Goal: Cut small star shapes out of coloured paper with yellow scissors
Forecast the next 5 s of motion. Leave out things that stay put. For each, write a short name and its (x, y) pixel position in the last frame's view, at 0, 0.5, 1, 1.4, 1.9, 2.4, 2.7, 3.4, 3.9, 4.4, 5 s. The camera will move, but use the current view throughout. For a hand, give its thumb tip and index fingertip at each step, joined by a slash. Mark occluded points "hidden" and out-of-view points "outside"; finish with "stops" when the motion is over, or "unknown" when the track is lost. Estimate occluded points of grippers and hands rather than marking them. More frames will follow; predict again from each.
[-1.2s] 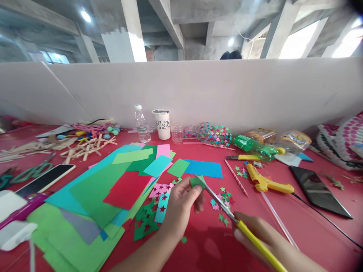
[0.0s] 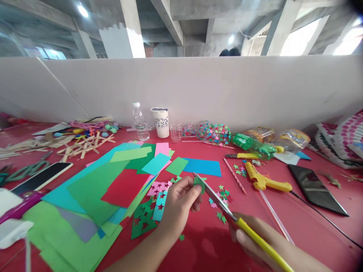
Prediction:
small green paper piece: (199, 184) (199, 185) (200, 184) (199, 183) (199, 181) (195, 177) (194, 176) stops
left hand: (201, 185)/(199, 197) (201, 186)/(201, 196) (202, 185)/(202, 196) (202, 184)/(202, 194) (200, 182)/(200, 189) (197, 179)/(197, 182) (196, 178)/(195, 182) (193, 176)/(194, 182) stops
right hand: (233, 230)/(225, 228) (232, 238)/(234, 243) (228, 232)/(231, 245) (229, 228)/(238, 245) (233, 226)/(243, 240) (228, 221)/(242, 235) (228, 228)/(239, 238) (226, 229)/(237, 241) (232, 228)/(231, 240) (230, 228)/(235, 244) (226, 231)/(246, 244)

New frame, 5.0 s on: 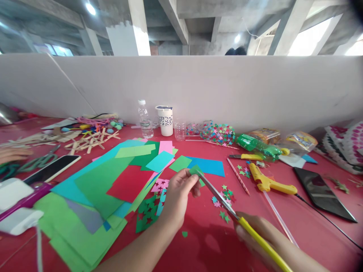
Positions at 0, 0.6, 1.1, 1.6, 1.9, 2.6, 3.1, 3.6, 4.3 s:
right hand: (231, 229)/(249, 243) (231, 230)/(239, 243) (228, 228)/(240, 245) (231, 230)/(238, 240) (231, 229)/(240, 239) (237, 227)/(248, 242) (236, 224)/(240, 244) (233, 227)/(247, 250) (232, 226)/(249, 246)

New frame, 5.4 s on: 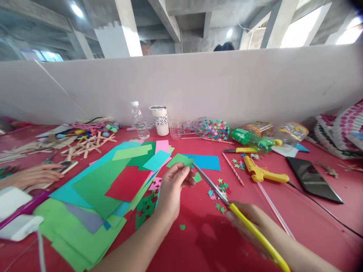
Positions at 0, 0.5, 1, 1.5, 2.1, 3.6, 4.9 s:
left hand: (189, 168)/(189, 170) (191, 170)/(191, 174) (191, 170)/(192, 175) (191, 170)/(191, 172) (191, 170)/(192, 173) (189, 170)/(190, 174) (193, 172)/(195, 176)
right hand: (221, 211)/(236, 226) (224, 210)/(237, 229) (226, 210)/(242, 227) (224, 213)/(242, 230) (227, 214)/(237, 232) (224, 212)/(244, 230) (228, 211)/(238, 233)

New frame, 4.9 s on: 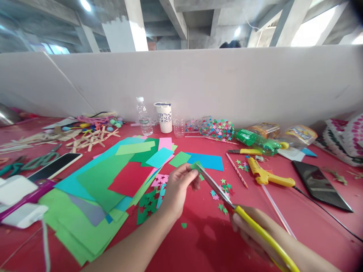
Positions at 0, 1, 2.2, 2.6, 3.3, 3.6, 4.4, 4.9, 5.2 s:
right hand: (233, 212)/(242, 235) (226, 213)/(242, 229) (235, 220)/(242, 234) (231, 216)/(243, 234) (234, 214)/(245, 234) (243, 220)/(248, 237) (230, 220)/(238, 233) (227, 220)/(239, 236) (226, 221)/(236, 235)

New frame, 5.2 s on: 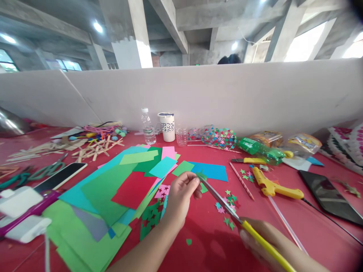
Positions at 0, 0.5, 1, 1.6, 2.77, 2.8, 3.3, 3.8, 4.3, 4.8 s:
right hand: (234, 237)/(245, 254) (237, 230)/(245, 251) (248, 231)/(237, 234) (237, 229)/(246, 251) (234, 233)/(246, 250) (234, 233)/(245, 250) (233, 234)/(246, 249) (237, 232)/(246, 253) (239, 230)/(251, 252) (235, 232)/(251, 252)

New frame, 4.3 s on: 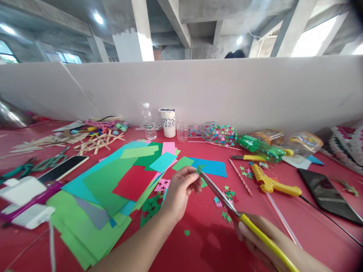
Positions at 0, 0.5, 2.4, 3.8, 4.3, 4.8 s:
right hand: (235, 223)/(246, 244) (232, 224)/(246, 244) (230, 228)/(249, 245) (234, 220)/(243, 243) (238, 221)/(240, 243) (242, 229)/(245, 245)

